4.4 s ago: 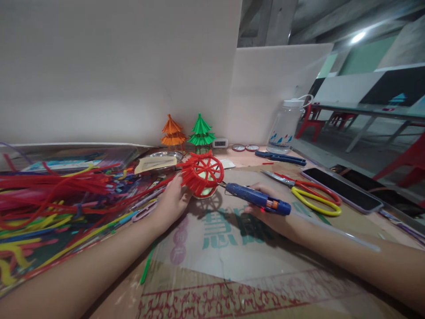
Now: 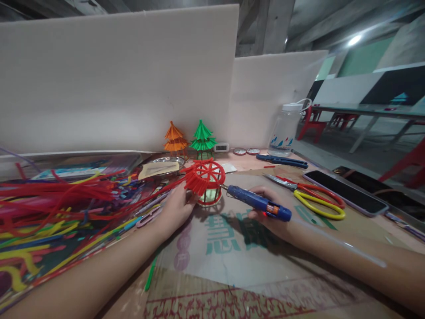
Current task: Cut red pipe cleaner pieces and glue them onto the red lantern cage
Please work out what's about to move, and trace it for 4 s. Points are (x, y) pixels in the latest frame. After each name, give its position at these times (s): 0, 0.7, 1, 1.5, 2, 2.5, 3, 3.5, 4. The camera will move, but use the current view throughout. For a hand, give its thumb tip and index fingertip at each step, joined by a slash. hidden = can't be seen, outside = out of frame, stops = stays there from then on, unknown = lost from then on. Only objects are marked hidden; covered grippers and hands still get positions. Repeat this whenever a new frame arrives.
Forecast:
red pipe cleaner lantern cage: (206, 183) (209, 186) (208, 184) (209, 186) (208, 186) (210, 185) (178, 153) (170, 144) (170, 144)
blue hot glue gun: (258, 202) (247, 159) (236, 148) (235, 157) stops
short red pipe cleaner piece: hidden hidden hidden hidden hidden hidden hidden (192, 180) (204, 175)
left hand: (198, 193)/(202, 183) (202, 195)/(206, 187) (204, 195)/(202, 193) (203, 196)/(203, 191) (204, 196)/(203, 189) (205, 197)/(202, 196) (182, 168)/(180, 164) (174, 160)/(172, 157) (175, 159)/(172, 157)
right hand: (244, 213)/(246, 199) (240, 166)/(243, 161) (233, 156)/(235, 156) (247, 162)/(245, 157) (272, 168)/(268, 166) (269, 159)/(265, 159) (248, 169)/(247, 170) (198, 185)/(197, 185) (206, 183)/(201, 182)

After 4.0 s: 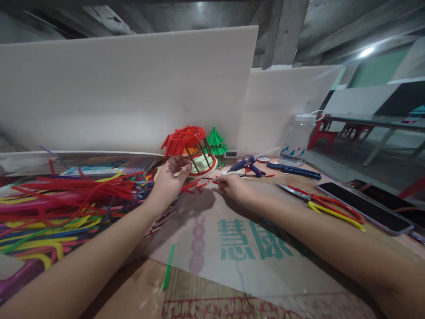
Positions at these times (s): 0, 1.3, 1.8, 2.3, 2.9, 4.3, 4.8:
red pipe cleaner lantern cage: (190, 150) (219, 187) (222, 188) stops
short red pipe cleaner piece: (216, 181) (245, 210) (238, 217) (235, 223) (234, 222) (239, 205) (247, 199)
left hand: (192, 164)/(188, 161) (215, 196)/(212, 191) (230, 225)/(225, 219) (232, 226)/(230, 225) (233, 225)/(229, 225) (229, 203)/(224, 186) (221, 207)/(222, 195)
right hand: (218, 188)/(212, 187) (251, 211)/(248, 210) (244, 222)/(241, 221) (240, 226)/(234, 225) (238, 227)/(232, 227) (244, 212)/(243, 219) (249, 206)/(252, 216)

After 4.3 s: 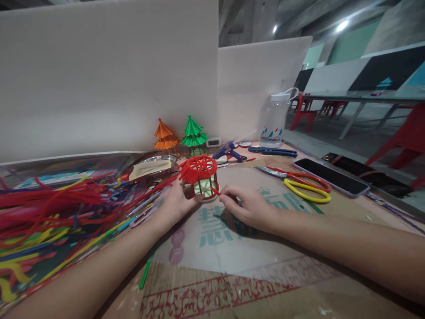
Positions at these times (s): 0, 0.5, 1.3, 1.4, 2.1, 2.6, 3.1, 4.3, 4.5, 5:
short red pipe cleaner piece: (216, 192) (222, 186) (220, 185) (220, 185) (219, 187) (218, 187) (214, 179) (225, 183) (225, 180) (221, 175)
left hand: (208, 192)/(203, 176) (201, 196)/(202, 185) (201, 197)/(201, 183) (201, 197)/(201, 182) (202, 197)/(205, 185) (203, 197)/(205, 185) (205, 193)/(204, 180) (205, 196)/(203, 183) (206, 197)/(205, 189) (202, 194)/(200, 185)
right hand: (221, 199)/(221, 206) (225, 192)/(229, 201) (223, 191)/(227, 199) (222, 191)/(225, 200) (215, 189)/(220, 201) (214, 189)/(222, 201) (222, 177)/(224, 191) (220, 196)/(216, 200) (221, 196)/(216, 199) (235, 173)/(234, 173)

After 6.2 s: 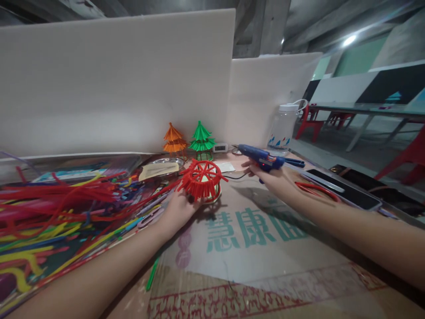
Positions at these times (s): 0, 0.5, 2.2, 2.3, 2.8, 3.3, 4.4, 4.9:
blue hot glue gun: (259, 156) (241, 150) (241, 163) (241, 164) (233, 157) stops
right hand: (248, 163)/(244, 164) (236, 155)/(238, 162) (235, 167)/(237, 173) (235, 167)/(237, 174) (230, 164)/(236, 166) (232, 165)/(236, 162) (248, 172)/(246, 178) (287, 163)/(287, 167)

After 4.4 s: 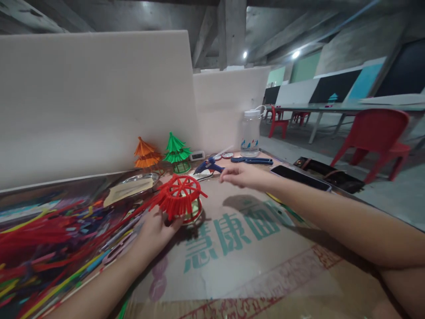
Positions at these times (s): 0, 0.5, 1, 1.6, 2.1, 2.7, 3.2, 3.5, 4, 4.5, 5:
short red pipe cleaner piece: (204, 195) (202, 194) (202, 193) (204, 199) (202, 200) (203, 197) (204, 196) (204, 199) (203, 199) (212, 207) (210, 201)
right hand: (220, 178)/(220, 184) (258, 163)/(258, 167) (250, 173)/(255, 174) (252, 173)/(252, 175) (256, 172)/(255, 174) (243, 170)/(243, 167) (238, 171)/(238, 169) (237, 170)/(234, 169) (210, 196)/(205, 199) (206, 210)/(203, 217) (207, 210)/(204, 216)

